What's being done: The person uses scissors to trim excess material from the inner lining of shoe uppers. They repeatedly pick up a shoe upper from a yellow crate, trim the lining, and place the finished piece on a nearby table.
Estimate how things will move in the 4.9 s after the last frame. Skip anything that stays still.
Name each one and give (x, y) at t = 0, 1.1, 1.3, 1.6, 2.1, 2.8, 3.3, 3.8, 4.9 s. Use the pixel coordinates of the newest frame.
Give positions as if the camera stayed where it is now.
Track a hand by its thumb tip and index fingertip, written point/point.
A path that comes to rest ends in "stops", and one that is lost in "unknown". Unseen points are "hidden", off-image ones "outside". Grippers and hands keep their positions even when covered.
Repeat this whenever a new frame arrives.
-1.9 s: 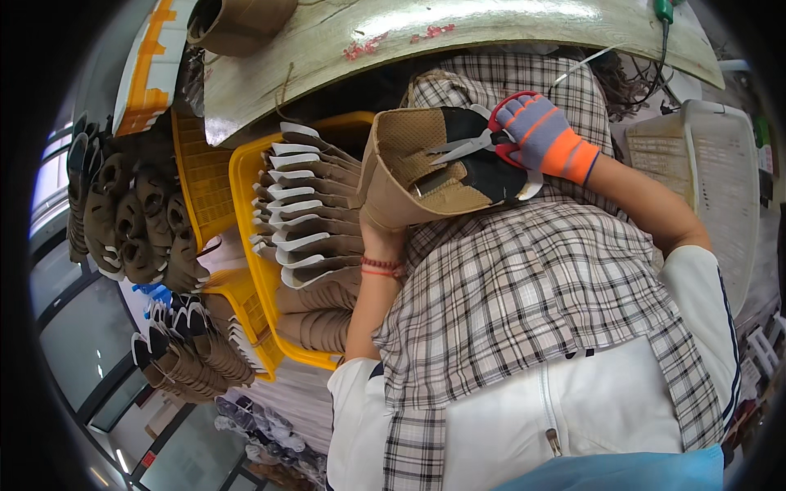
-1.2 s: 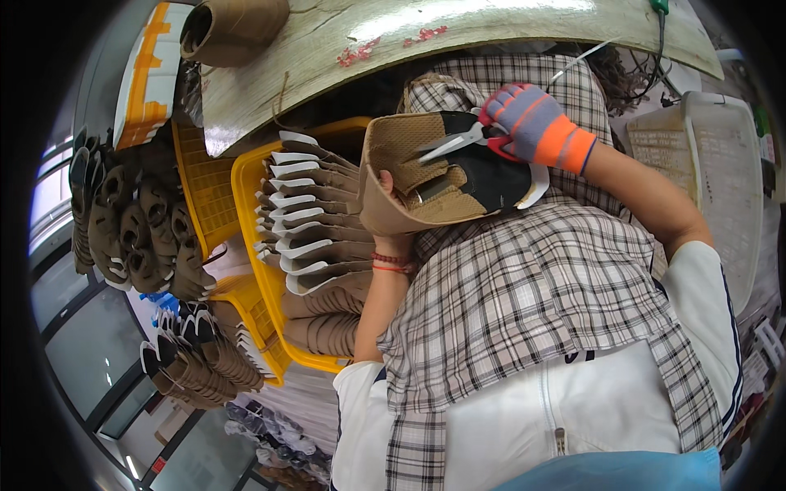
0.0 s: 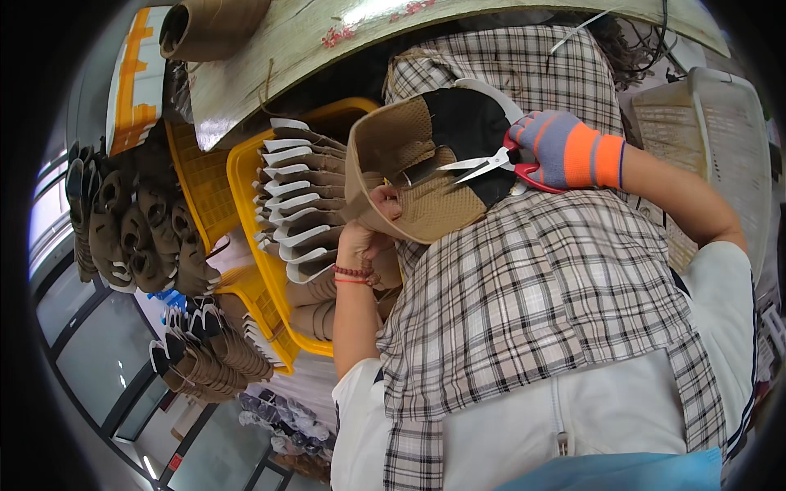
red-handled scissors: (499, 160) (452, 164) (445, 169) (452, 163) (488, 156) (462, 165) (459, 172) (459, 176) (452, 144)
left hand: (395, 204)/(393, 189) (403, 210)/(403, 195) (402, 210)/(400, 194) (403, 209)/(402, 194) (406, 213)/(403, 194) (405, 210)/(413, 188) (409, 211)/(412, 188) (408, 210)/(407, 190) (358, 162)/(370, 151)
right hand: (525, 169)/(520, 144) (485, 157)/(480, 141) (477, 159)/(470, 142) (487, 156)/(483, 137) (512, 163)/(512, 140) (484, 194)/(499, 150) (482, 204)/(500, 156) (477, 204)/(502, 164) (450, 160)/(499, 159)

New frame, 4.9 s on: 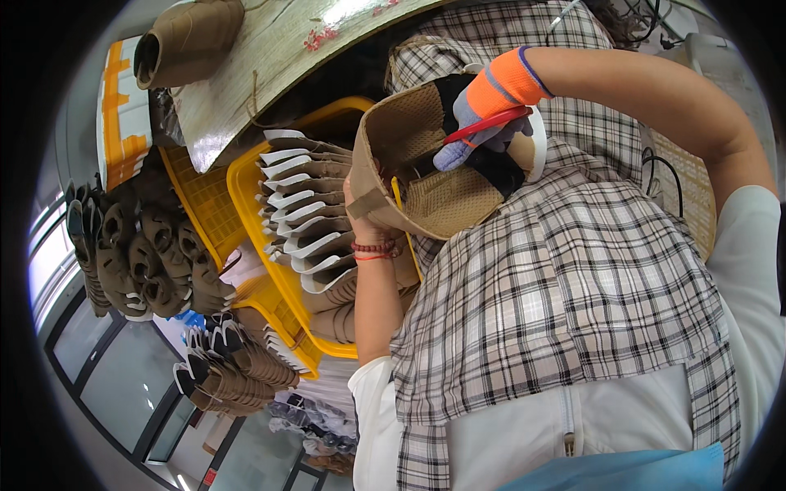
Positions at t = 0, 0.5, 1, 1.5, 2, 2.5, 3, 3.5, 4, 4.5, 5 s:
red-handled scissors: (457, 136) (505, 135) (482, 128) (537, 101) (540, 106) (530, 98) (535, 83) (530, 58) (477, 98) (472, 104) (448, 103)
brown shoe upper: (436, 160) (439, 151) (437, 156) (359, 122) (119, 79) (164, 52) stops
brown shoe upper: hidden hidden hidden outside outside outside outside (407, 127) (435, 145) (430, 143) (428, 139)
left hand: (361, 164)/(371, 152) (381, 144)/(379, 122) (377, 144)/(376, 124) (273, 175)/(264, 135) unknown
right hand: (457, 154)/(507, 147) (512, 130)/(553, 161) (493, 139)/(525, 128) (567, 132)/(554, 125) (553, 130)/(552, 133) (563, 122)/(539, 123) (555, 112)/(539, 115) (558, 71)/(552, 32) (501, 96)/(490, 73) (498, 102)/(488, 80) (476, 103)/(463, 74)

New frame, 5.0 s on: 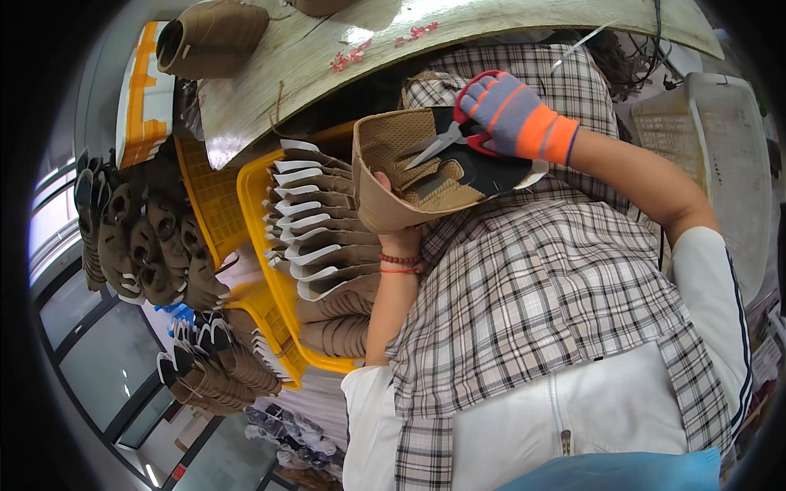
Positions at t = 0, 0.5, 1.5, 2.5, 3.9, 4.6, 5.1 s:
red-handled scissors: (453, 134) (450, 137) (495, 190) (496, 164) (472, 186) (512, 162) (461, 166)
brown shoe upper: (432, 166) (434, 170) (438, 192) stops
left hand: (377, 177)/(382, 158) (379, 179)/(384, 160) (413, 231)/(411, 219) (418, 240)/(418, 220) (419, 238)/(421, 215) (395, 214)/(395, 199) (374, 187)/(377, 167)
right hand: (478, 136)/(469, 109) (475, 131)/(470, 113) (520, 189)/(513, 170) (518, 172)/(514, 141) (495, 196)/(508, 172) (534, 182)/(540, 162) (454, 177)/(509, 192)

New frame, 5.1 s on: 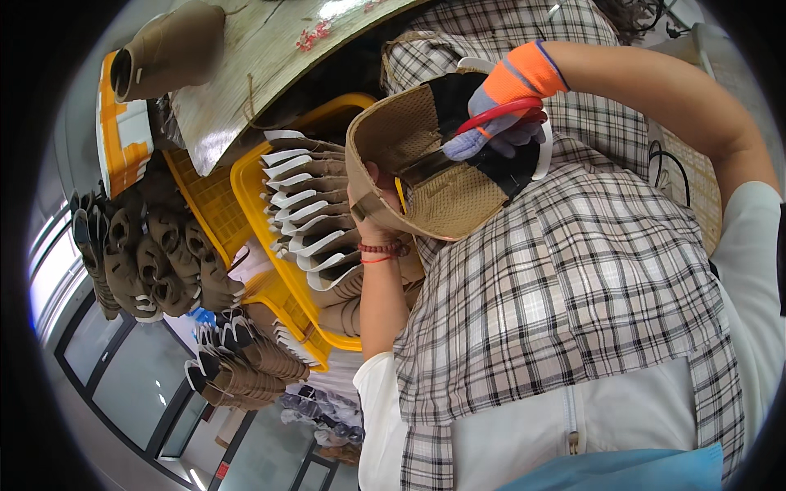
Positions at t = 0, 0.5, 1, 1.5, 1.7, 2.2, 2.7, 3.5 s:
red-handled scissors: (459, 133) (455, 149) (491, 121) (514, 120) (565, 115) (565, 87) (570, 85) (501, 72)
brown shoe upper: (436, 156) (438, 156) (441, 152) (439, 154) (411, 122) hidden (131, 51) (128, 61)
brown shoe upper: hidden outside outside outside outside outside outside (427, 135)
left hand: (368, 165)/(368, 142) (364, 164)/(364, 144) (380, 144)/(375, 121) (380, 157)/(378, 132) (348, 185)/(327, 121) unknown
right hand: (452, 147)/(518, 155) (465, 165)/(509, 154) (493, 112)/(541, 147) (537, 144)/(542, 124) (584, 146)/(572, 126) (592, 108)/(594, 129) (607, 107)/(575, 130) (535, 82)/(525, 48)

